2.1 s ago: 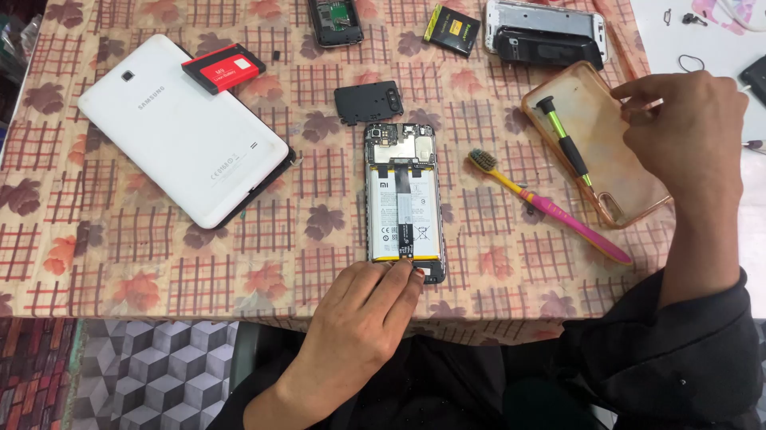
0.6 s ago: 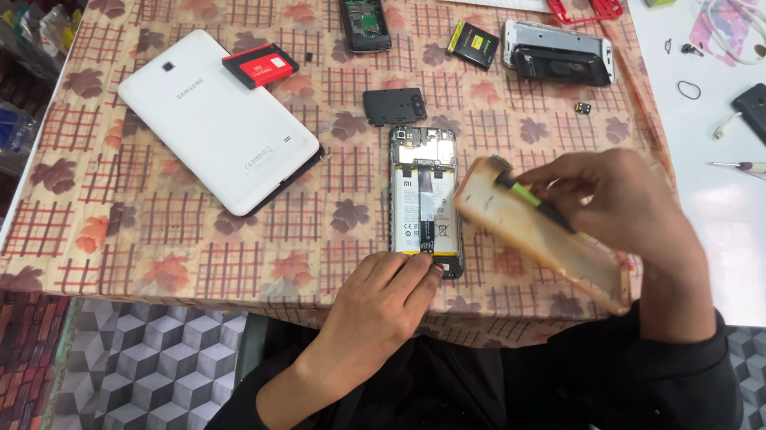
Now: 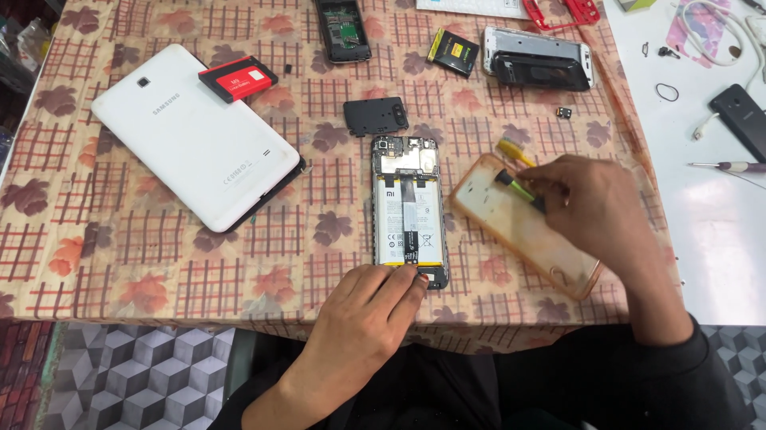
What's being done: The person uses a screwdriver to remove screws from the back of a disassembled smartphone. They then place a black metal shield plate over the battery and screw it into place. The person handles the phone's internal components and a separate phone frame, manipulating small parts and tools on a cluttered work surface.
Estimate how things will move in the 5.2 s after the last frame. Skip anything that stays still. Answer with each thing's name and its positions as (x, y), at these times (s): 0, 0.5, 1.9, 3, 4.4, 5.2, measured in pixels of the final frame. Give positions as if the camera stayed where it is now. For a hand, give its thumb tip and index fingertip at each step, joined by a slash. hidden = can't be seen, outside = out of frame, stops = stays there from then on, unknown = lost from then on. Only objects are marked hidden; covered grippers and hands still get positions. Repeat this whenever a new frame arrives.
translucent orange phone case: (527, 227) (528, 187) stops
green and black screwdriver: (530, 197) (530, 208) (541, 140) (547, 150) (493, 215) (492, 220)
left hand: (407, 304)/(414, 284) (412, 311)/(420, 289) (422, 304)/(423, 291) (427, 301)/(425, 293) stops
right hand: (549, 188)/(524, 173) (521, 190)/(530, 179) (533, 157)/(580, 97) (524, 180)/(589, 119) (478, 254)/(531, 174) (476, 259)/(533, 184)

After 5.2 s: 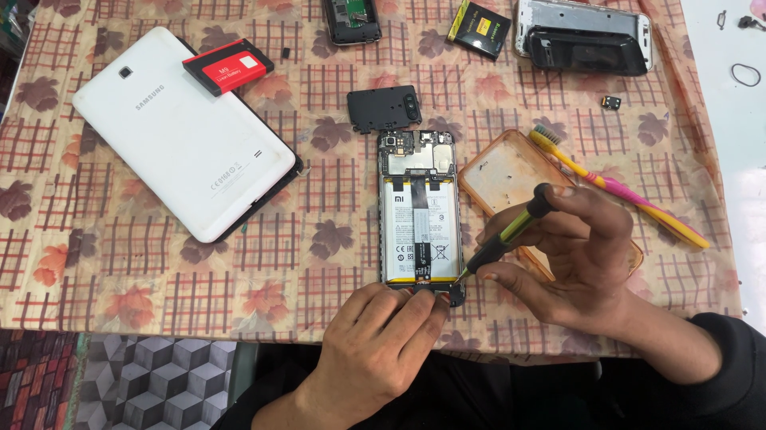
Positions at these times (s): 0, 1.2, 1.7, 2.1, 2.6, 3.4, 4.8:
green and black screwdriver: (505, 234) (497, 278) (485, 281) (487, 269) (480, 285) (478, 274) (574, 140)
left hand: (437, 313)/(435, 306) (434, 311)/(436, 302) (436, 314)/(433, 301) (432, 314)/(433, 300) (432, 313)/(434, 299) (431, 316)/(433, 302) (383, 319)/(396, 300)
right hand: (487, 270)/(555, 196) (492, 304)/(514, 274) (483, 306)/(497, 277) (455, 301)/(485, 261) (471, 314)/(500, 286) (477, 296)/(497, 250) (550, 173)/(639, 94)

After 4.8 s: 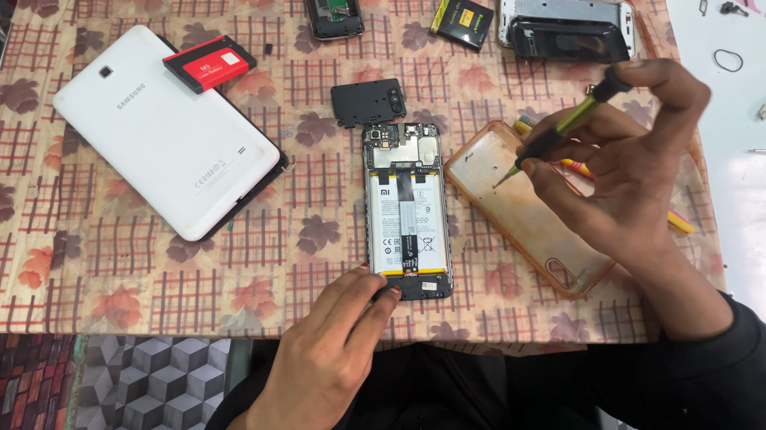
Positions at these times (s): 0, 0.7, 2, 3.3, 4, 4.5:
green and black screwdriver: (560, 128) (501, 227) (478, 248) (486, 256) (490, 273) (499, 272)
left hand: (375, 312)/(388, 294) (404, 315)/(404, 299) (408, 313)/(407, 302) (407, 313)/(406, 302) (408, 312)/(404, 306) (407, 313)/(402, 309)
right hand: (538, 161)/(623, 79) (472, 260)/(548, 167) (460, 269)/(522, 201) (486, 275)/(538, 224) (555, 266)/(496, 280) (567, 264)/(509, 275)

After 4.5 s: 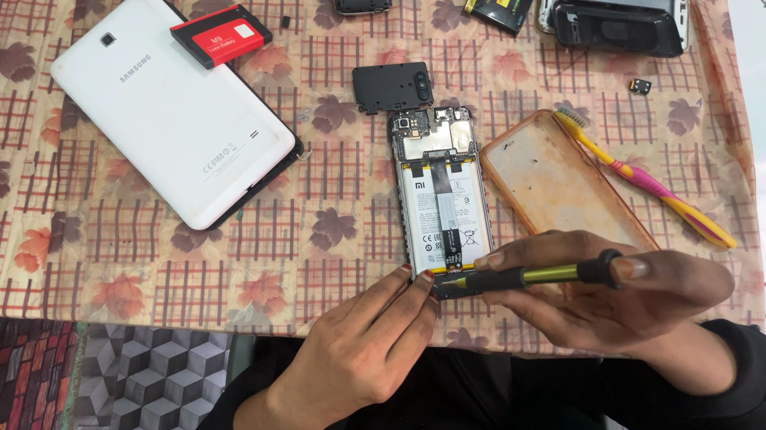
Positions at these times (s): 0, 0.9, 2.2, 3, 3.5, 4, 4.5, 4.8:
green and black screwdriver: (527, 276) (530, 262) (528, 246) (519, 253) (520, 255) (521, 257) (539, 256) (539, 265)
left hand: (425, 314)/(420, 310) (426, 310)/(420, 306) (424, 311)/(421, 307) (417, 304)/(412, 300) (419, 305)/(414, 297) (422, 309)/(421, 288) (422, 311)/(429, 287) (433, 306)/(427, 295)
right hand: (604, 274)/(537, 279) (620, 260)/(581, 273) (497, 258)/(505, 273) (493, 277)/(547, 238) (496, 269)/(531, 269) (498, 275)/(548, 240) (544, 284)/(576, 250) (565, 314)/(554, 282)

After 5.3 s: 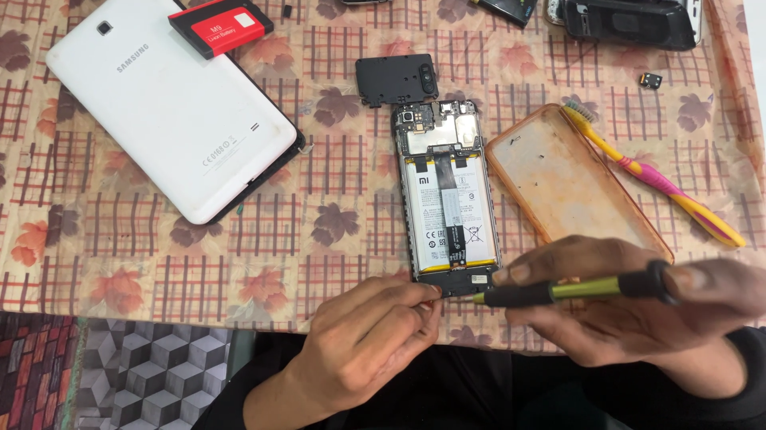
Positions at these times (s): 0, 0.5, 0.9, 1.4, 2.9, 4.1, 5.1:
green and black screwdriver: (560, 291) (556, 306) (552, 306) (548, 304) (525, 286) (534, 267) (632, 126)
left hand: (439, 313)/(416, 318) (440, 322)/(428, 313) (441, 314)/(427, 306) (445, 326)/(427, 304) (420, 314)/(420, 298) (421, 313)/(421, 298) (420, 310)/(417, 291)
right hand: (551, 321)/(525, 263) (524, 334)/(525, 287) (530, 336)/(521, 288) (535, 334)/(528, 289) (504, 313)/(513, 294) (537, 290)/(502, 268) (599, 152)/(717, 71)

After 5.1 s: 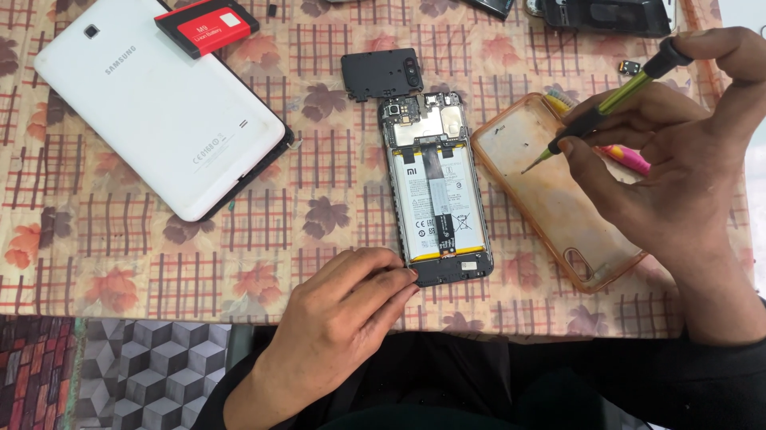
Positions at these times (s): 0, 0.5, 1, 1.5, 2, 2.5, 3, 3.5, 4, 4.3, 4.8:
green and black screwdriver: (604, 107) (623, 94) (568, 168) (553, 240) (540, 252) (539, 246) (532, 255) (506, 311) (512, 321) (505, 312) (522, 274)
left hand: (412, 295)/(407, 277) (411, 294)/(407, 278) (409, 290)/(411, 277) (409, 291)/(413, 273) (395, 298)/(416, 270) stops
right hand: (577, 135)/(677, 50) (595, 125)/(731, 44) (541, 194)/(652, 88) (565, 264)/(527, 262) (583, 237)/(528, 267) (597, 229)/(537, 259) (603, 229)/(514, 259) (543, 350)/(463, 310) (572, 350)/(490, 297) (556, 338)/(466, 291) (485, 311)/(483, 275)

